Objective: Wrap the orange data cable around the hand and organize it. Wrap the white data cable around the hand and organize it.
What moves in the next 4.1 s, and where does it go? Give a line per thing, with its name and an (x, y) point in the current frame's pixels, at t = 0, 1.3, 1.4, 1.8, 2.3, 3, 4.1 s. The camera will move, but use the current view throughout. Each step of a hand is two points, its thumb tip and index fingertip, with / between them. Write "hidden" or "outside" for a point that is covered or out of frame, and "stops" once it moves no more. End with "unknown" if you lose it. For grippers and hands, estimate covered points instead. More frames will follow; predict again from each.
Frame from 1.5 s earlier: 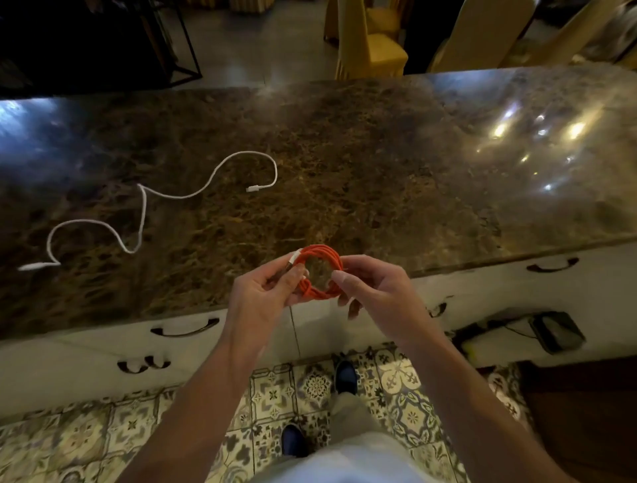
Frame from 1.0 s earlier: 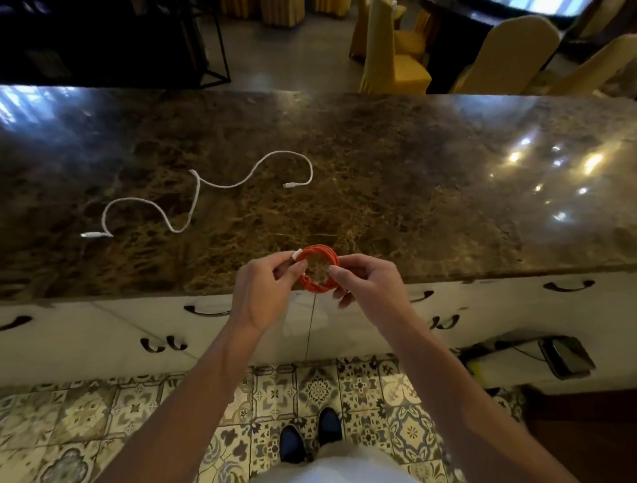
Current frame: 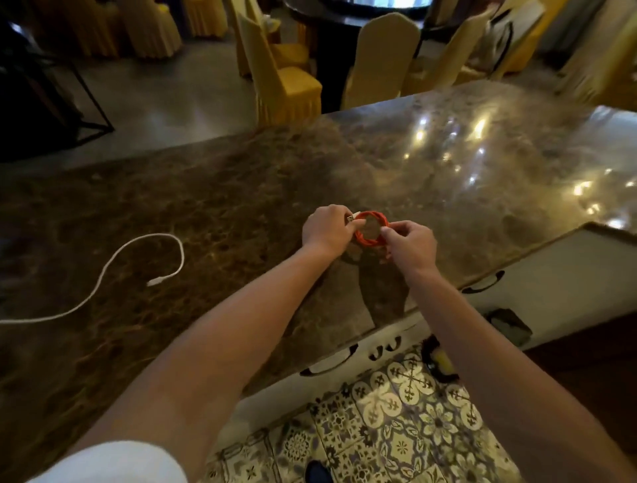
orange data cable: (370, 228) (397, 225) (397, 226) (391, 228) stops
white data cable: (95, 289) (95, 289) (95, 289) (95, 289) (95, 289) (95, 289) outside
left hand: (363, 219)/(352, 220) (386, 205)/(375, 200) (382, 203)/(373, 199) (342, 199)/(337, 185) (150, 252)/(153, 234) outside (24, 315)/(24, 330)
right hand: (384, 228)/(383, 231) (403, 222)/(418, 224) (407, 220)/(424, 222) (394, 199)/(402, 191) (201, 235)/(202, 227) outside outside

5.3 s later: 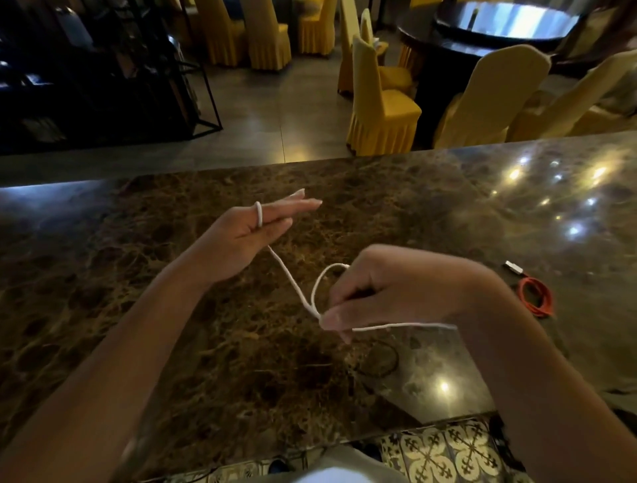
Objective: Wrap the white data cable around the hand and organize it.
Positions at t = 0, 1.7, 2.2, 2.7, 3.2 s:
white data cable: (311, 304) (297, 245) (303, 237) (344, 297) (348, 310)
left hand: (284, 225)/(311, 203) (255, 176)/(316, 184) (281, 186)/(320, 189) unknown
right hand: (323, 316)/(344, 334) (305, 283)/(306, 304) (318, 296)/(323, 303) (340, 265)/(352, 280) (355, 256)/(361, 266)

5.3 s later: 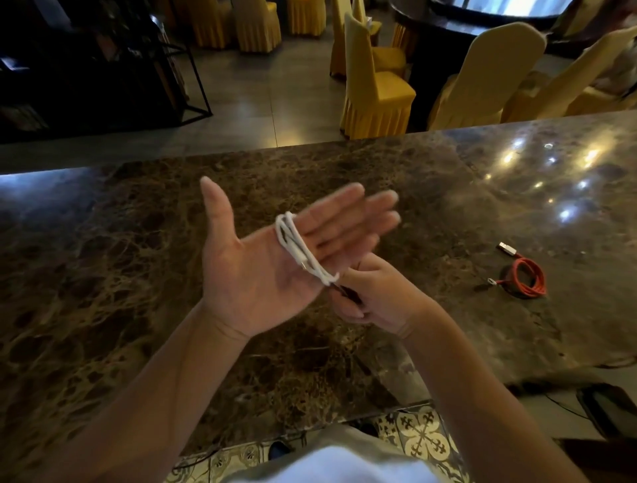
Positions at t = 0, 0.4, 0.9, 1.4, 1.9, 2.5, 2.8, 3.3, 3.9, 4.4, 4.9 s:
white data cable: (303, 249) (297, 235) (297, 250) (344, 335) (305, 247) (298, 225) (307, 232) (308, 220) (309, 233) (334, 253) (324, 239)
left hand: (226, 172)/(382, 204) (215, 183)/(335, 185) (254, 208)/(333, 204) (372, 297)/(407, 353) (220, 162)/(374, 190) (243, 175)/(335, 180) (249, 180)/(345, 178) (251, 178)/(331, 177) (257, 186)/(334, 187) (321, 201)/(370, 214) (276, 191)/(352, 194)
right hand: (320, 264)/(319, 292) (323, 263)/(324, 301) (319, 300)/(332, 313) (335, 283)/(340, 284) (318, 273)/(316, 303) (316, 265)/(328, 276) (312, 269)/(327, 266) (325, 241)/(337, 261) (358, 234)/(343, 228) (360, 256)/(343, 261) (343, 237)/(346, 233)

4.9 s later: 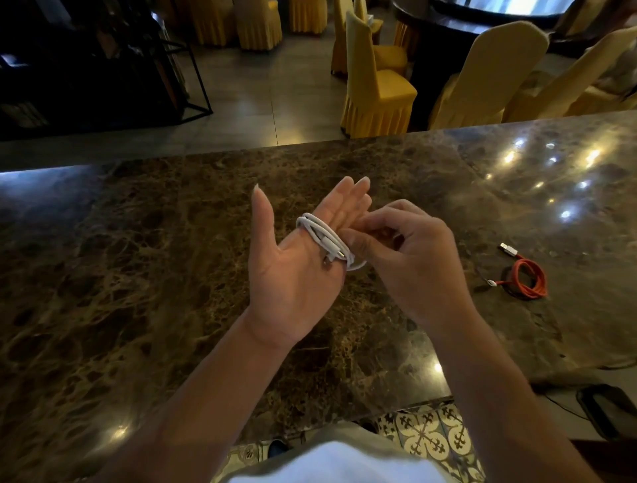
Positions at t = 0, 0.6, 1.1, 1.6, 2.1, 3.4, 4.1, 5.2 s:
white data cable: (325, 240) (297, 234) (296, 238) (310, 258) (323, 262) (320, 245) (306, 256) (317, 294)
left hand: (277, 191)/(353, 194) (242, 192)/(311, 188) (281, 201)/(316, 190) (244, 191)/(340, 211) (279, 208)/(343, 216) (288, 212)/(344, 206) (286, 204)/(330, 211) (267, 219)/(385, 261)
right hand: (344, 237)/(347, 234) (328, 253)/(333, 229) (303, 266)/(308, 287) (359, 255)/(361, 270) (342, 254)/(337, 252) (321, 266)/(320, 258) (318, 286)/(325, 300) unknown

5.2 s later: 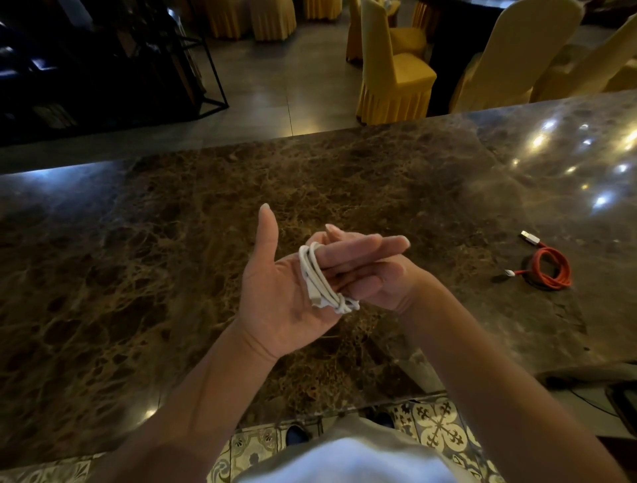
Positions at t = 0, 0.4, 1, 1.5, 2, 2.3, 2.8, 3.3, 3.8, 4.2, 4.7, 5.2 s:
white data cable: (320, 282) (323, 298) (312, 271) (318, 293) (325, 296) (332, 284) (346, 299) (342, 296) (342, 299) (350, 285) (383, 271) (397, 273)
left hand: (272, 207)/(389, 248) (325, 230)/(377, 294) (286, 211)/(367, 239) (318, 229)/(369, 308) (327, 240)/(355, 333) (305, 216)/(381, 295) (338, 241)/(389, 303) (320, 242)/(351, 299) (331, 241)/(336, 300) (336, 244)/(353, 281) (362, 285)/(368, 262) (382, 287)/(379, 303)

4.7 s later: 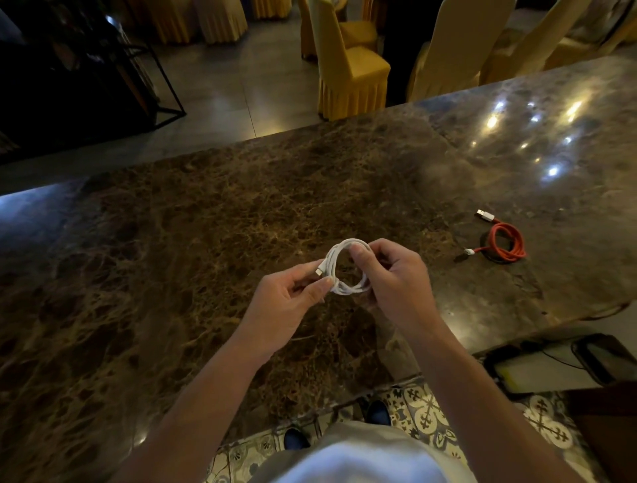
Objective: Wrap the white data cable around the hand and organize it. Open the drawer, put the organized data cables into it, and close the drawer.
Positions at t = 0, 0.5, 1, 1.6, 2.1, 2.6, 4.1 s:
white data cable: (347, 266) (361, 266) (404, 269) (428, 256) (423, 252) stops
left hand: (328, 282)/(332, 259) (347, 282)/(347, 298) (389, 261)/(396, 263) (417, 252)/(404, 242) (414, 258)/(403, 226) (398, 252)/(392, 222) (376, 373)/(347, 325)
right hand: (356, 244)/(355, 262) (373, 246)/(369, 262) (418, 263)/(412, 281) (438, 253)/(447, 249) (439, 248)/(452, 242) (456, 241)/(465, 236) (427, 455)/(421, 403)

